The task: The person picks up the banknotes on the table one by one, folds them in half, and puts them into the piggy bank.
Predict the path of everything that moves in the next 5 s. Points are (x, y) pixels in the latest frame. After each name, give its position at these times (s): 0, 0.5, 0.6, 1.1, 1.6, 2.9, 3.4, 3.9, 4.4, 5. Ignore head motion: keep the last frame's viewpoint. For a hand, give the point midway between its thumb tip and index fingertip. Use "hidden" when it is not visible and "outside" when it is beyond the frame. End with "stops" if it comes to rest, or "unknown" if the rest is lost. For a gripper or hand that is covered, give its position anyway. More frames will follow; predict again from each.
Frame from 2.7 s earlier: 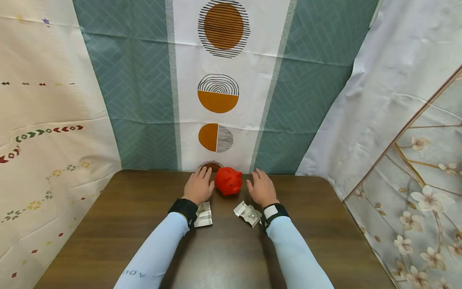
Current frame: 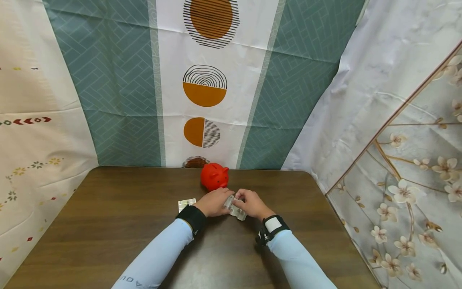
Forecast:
pale green banknote: (235, 208) (229, 207) (229, 206) (220, 198) (221, 197) (221, 200) (223, 198) (223, 196) (224, 202) (224, 200)
left hand: (230, 204) (224, 202) (222, 202) (213, 197) (208, 196) (199, 201) (199, 201) (199, 197) (202, 200) (201, 201)
right hand: (231, 202) (225, 200) (224, 200) (222, 198) (228, 196) (240, 198) (243, 198) (243, 197) (245, 198) (243, 193)

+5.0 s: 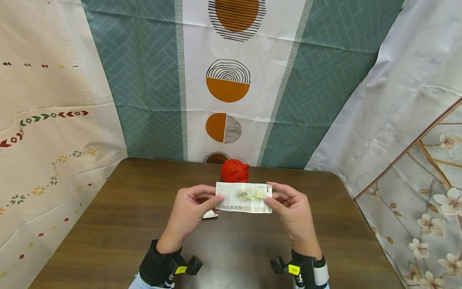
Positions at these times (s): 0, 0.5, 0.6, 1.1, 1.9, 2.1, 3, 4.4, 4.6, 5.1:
left hand: (220, 197) (220, 199) (219, 199) (219, 197) (218, 196) (218, 190) (219, 194) (225, 191) (228, 195) (230, 199)
right hand: (263, 192) (265, 197) (265, 197) (266, 197) (262, 197) (263, 191) (259, 199) (260, 193) (261, 192) (253, 197)

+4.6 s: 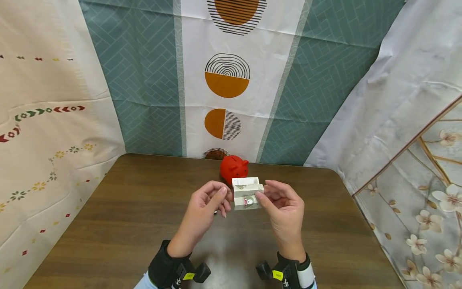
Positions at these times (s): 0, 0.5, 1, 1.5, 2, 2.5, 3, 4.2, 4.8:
pale green banknote: (247, 193) (241, 194) (242, 195) (242, 202) (242, 207) (242, 214) (241, 217) (241, 213) (241, 212)
left hand: (227, 192) (229, 196) (229, 198) (232, 200) (233, 200) (237, 206) (237, 207) (232, 202) (230, 201)
right hand: (261, 189) (252, 194) (251, 198) (253, 199) (251, 200) (242, 207) (241, 206) (249, 202) (250, 202)

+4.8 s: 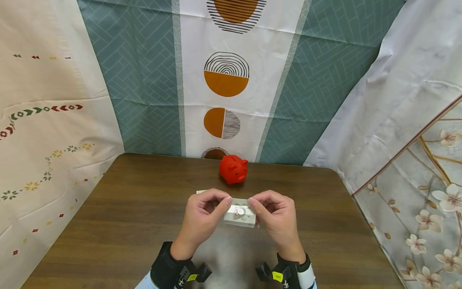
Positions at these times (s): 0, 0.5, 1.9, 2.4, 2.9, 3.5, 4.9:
pale green banknote: (240, 212) (241, 214) (238, 218) (240, 217) (240, 215) (241, 215) (239, 195)
left hand: (229, 200) (232, 204) (235, 210) (235, 208) (232, 206) (232, 205) (236, 202)
right hand: (249, 202) (248, 203) (239, 210) (241, 208) (244, 205) (248, 202) (235, 200)

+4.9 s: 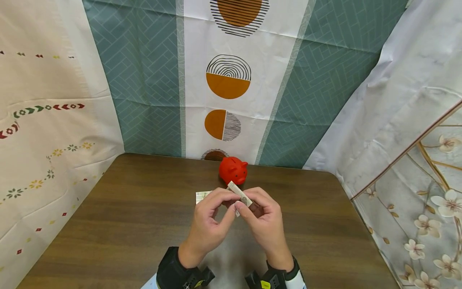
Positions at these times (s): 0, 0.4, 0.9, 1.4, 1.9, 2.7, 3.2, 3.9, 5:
pale green banknote: (240, 197) (239, 206) (238, 214) (238, 215) (239, 215) (238, 213) (237, 211) (238, 214) (238, 218)
left hand: (236, 203) (228, 194) (233, 203) (233, 204) (232, 203) (230, 201) (227, 198) (231, 203) (235, 207)
right hand: (236, 201) (239, 203) (237, 204) (237, 204) (240, 203) (245, 201) (247, 200) (243, 202) (238, 206)

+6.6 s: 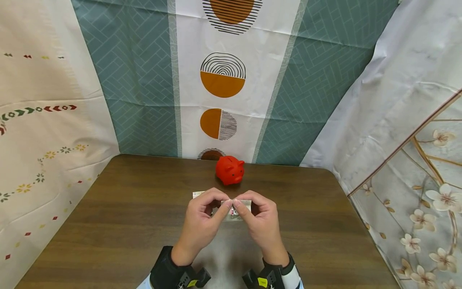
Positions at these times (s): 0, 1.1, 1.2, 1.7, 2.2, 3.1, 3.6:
pale green banknote: (234, 211) (233, 209) (231, 205) (234, 193) (232, 197) (236, 207) (236, 206)
left hand: (229, 203) (222, 197) (220, 195) (226, 198) (224, 202) (231, 207) (229, 206)
right hand: (233, 202) (240, 195) (239, 197) (239, 199) (237, 203) stops

